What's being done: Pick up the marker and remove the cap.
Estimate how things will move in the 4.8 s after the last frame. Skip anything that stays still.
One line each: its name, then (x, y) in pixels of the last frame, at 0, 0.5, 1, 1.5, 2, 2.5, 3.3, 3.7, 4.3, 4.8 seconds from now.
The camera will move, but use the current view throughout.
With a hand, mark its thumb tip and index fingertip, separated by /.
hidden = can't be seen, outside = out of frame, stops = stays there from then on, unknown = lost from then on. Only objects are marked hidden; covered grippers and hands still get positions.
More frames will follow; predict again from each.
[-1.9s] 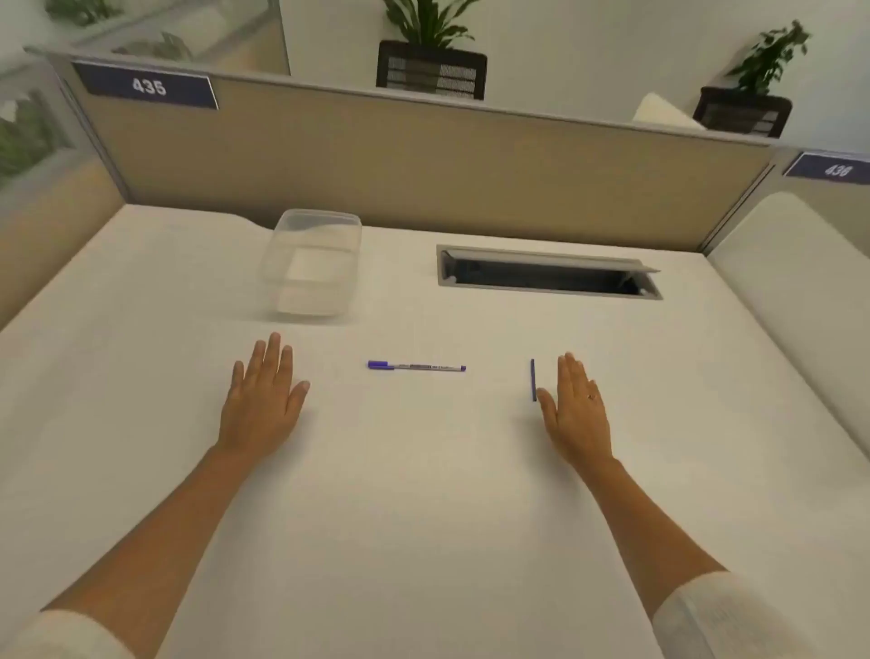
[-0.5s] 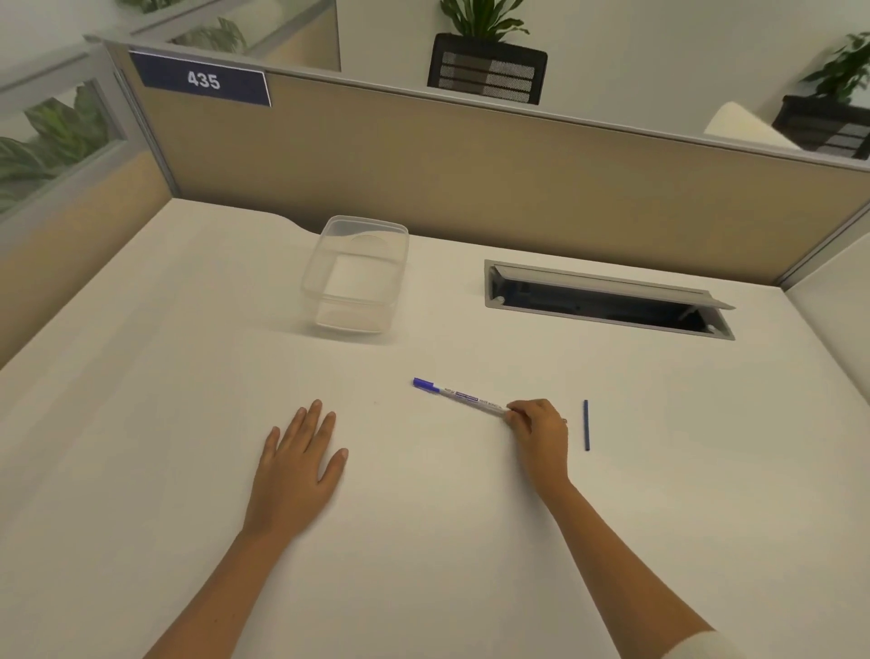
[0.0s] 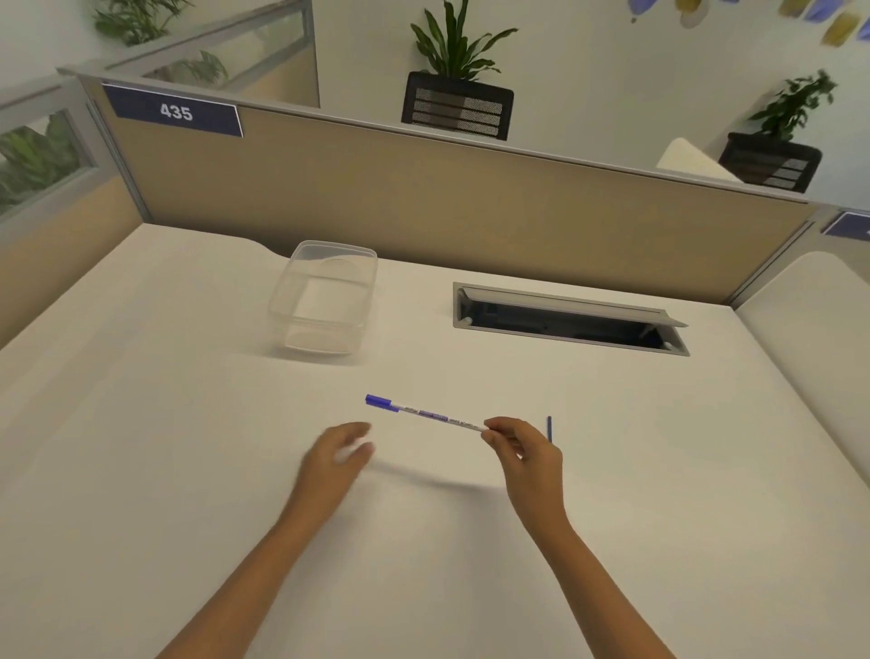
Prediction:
white marker with blue cap: (428, 414) (416, 416) (408, 401) (403, 385) (404, 383) (407, 383) (403, 379) (401, 378) (388, 384) (348, 419)
short blue end plug: hidden hidden hidden hidden hidden hidden hidden (477, 396) (460, 395) (464, 414)
left hand: (369, 450)/(370, 432) (430, 411)/(439, 414) (423, 399)/(431, 404) (413, 382)/(425, 384) (420, 383)/(429, 385) (419, 379)/(430, 378) (412, 373)/(426, 372) (413, 373)/(426, 370) (399, 378)/(412, 374) (365, 417)/(376, 413)
right hand: (488, 433)/(484, 426) (479, 433)/(477, 441) (466, 428)/(465, 450) (458, 408)/(463, 419) (467, 402)/(475, 420) (475, 393)/(477, 418) (455, 386)/(457, 413) (481, 371)/(477, 422) (466, 393)/(467, 396) (478, 417)/(474, 415)

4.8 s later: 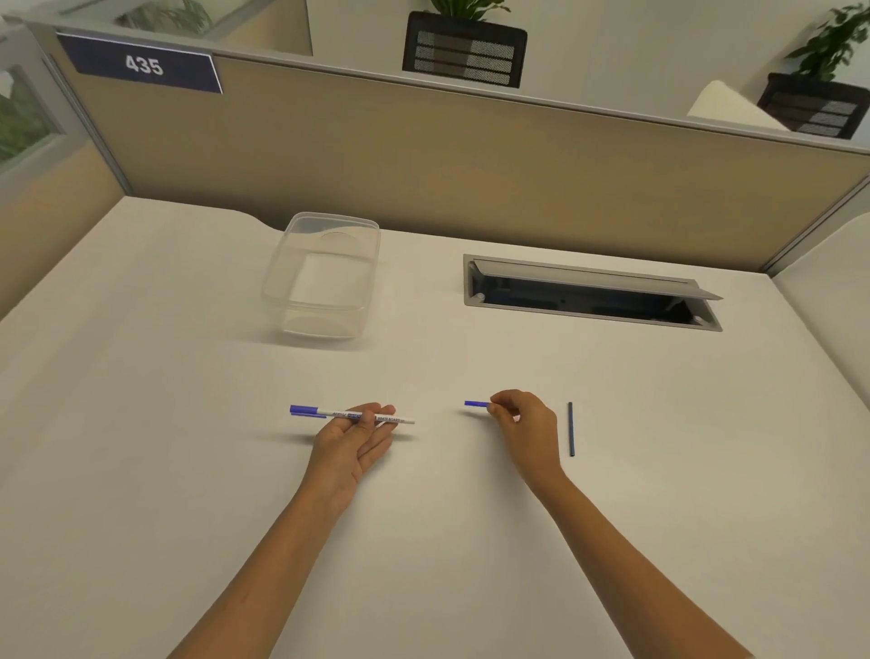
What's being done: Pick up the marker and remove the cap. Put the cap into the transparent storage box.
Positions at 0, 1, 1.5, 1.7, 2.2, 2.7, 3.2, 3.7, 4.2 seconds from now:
white marker with blue cap: (352, 416) (410, 386) (390, 375) (405, 400) (354, 368) (378, 356) (326, 395) (320, 406) (267, 389)
thin dark blue ink refill: hidden hidden hidden hidden hidden (421, 396) (403, 406) (401, 407) (383, 328)
left hand: (371, 411)/(383, 406) (416, 390)/(415, 389) (405, 378)/(410, 374) (408, 409)/(417, 409) (387, 367)/(396, 357) (403, 370)/(406, 367) (337, 403)/(343, 401) (333, 409)/(338, 409) (294, 397)/(292, 391)
right hand: (494, 408)/(489, 405) (503, 425)/(503, 406) (502, 425)/(501, 406) (503, 424)/(501, 407) (503, 425)/(501, 407) (504, 425)/(502, 407) (505, 425)/(503, 407) (423, 418)/(421, 408) (396, 345)/(389, 349)

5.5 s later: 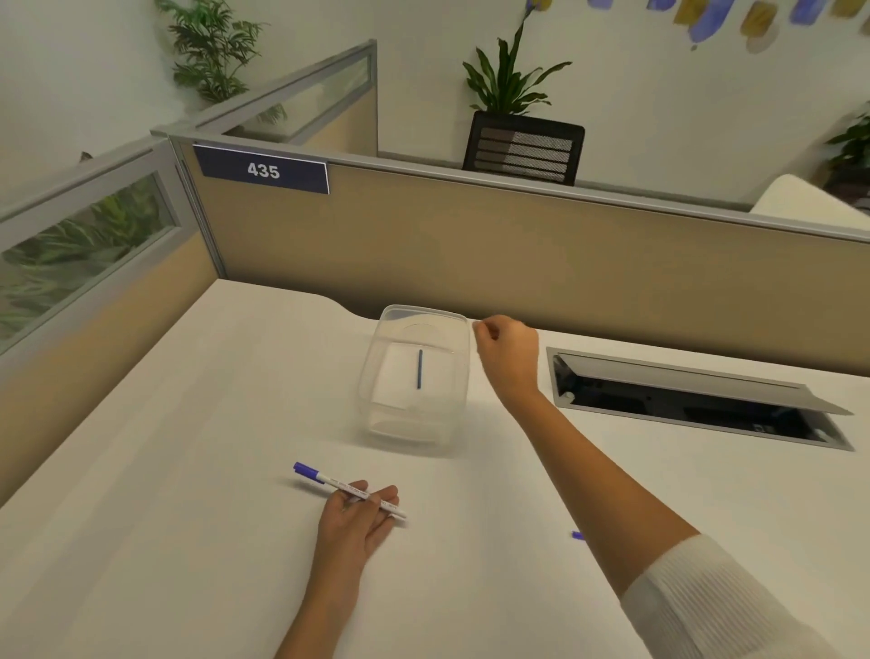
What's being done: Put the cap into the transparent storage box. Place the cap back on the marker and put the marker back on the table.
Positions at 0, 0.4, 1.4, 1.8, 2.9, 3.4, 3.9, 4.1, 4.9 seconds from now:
white marker with blue cap: (351, 492) (382, 516) (508, 550) (539, 553) (454, 567) (460, 564) (465, 569) (484, 575) (537, 551)
short blue end plug: (579, 535) (579, 535) (579, 535) (579, 535) (583, 539) (547, 580) (548, 583) (567, 586) (629, 567)
left hand: (373, 496)/(370, 483) (412, 522)/(412, 518) (540, 558)/(545, 543) (569, 556)/(575, 543) (485, 571)/(486, 559) (485, 563)/(488, 560) (494, 571)/(494, 566) (512, 576)/(512, 570) (560, 548)/(571, 543)
right hand: (484, 327)/(488, 350) (677, 504)/(676, 507) (674, 565)/(678, 561) (684, 554)/(702, 550) (603, 557)/(598, 551) (567, 598)/(557, 598) (566, 596)/(558, 587) (565, 597)/(563, 585) (641, 562)/(634, 605)

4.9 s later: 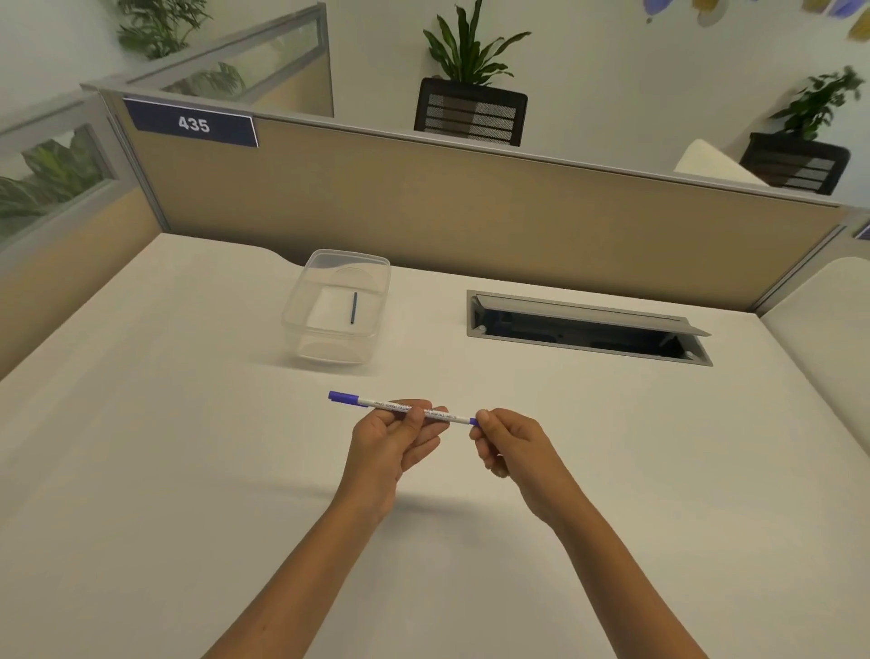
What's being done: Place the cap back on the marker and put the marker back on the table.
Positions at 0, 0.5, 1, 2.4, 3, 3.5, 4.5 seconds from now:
white marker with blue cap: (401, 409) (412, 399) (415, 398) (413, 392) (417, 386) (451, 408) (438, 428)
short blue end plug: (474, 421) (489, 417) hidden hidden (493, 401) (514, 417) hidden
left hand: (419, 407)/(429, 404) (433, 400)/(444, 397) (433, 396)/(444, 395) (434, 393)/(445, 392) (437, 387)/(447, 384) (395, 400)/(402, 399) (388, 428)/(387, 408)
right hand: (478, 412)/(469, 441) (489, 405)/(478, 435) (488, 416)/(484, 420) (491, 408)/(480, 418) (491, 406)/(485, 401) (507, 424)/(506, 416) (488, 435)/(489, 423)

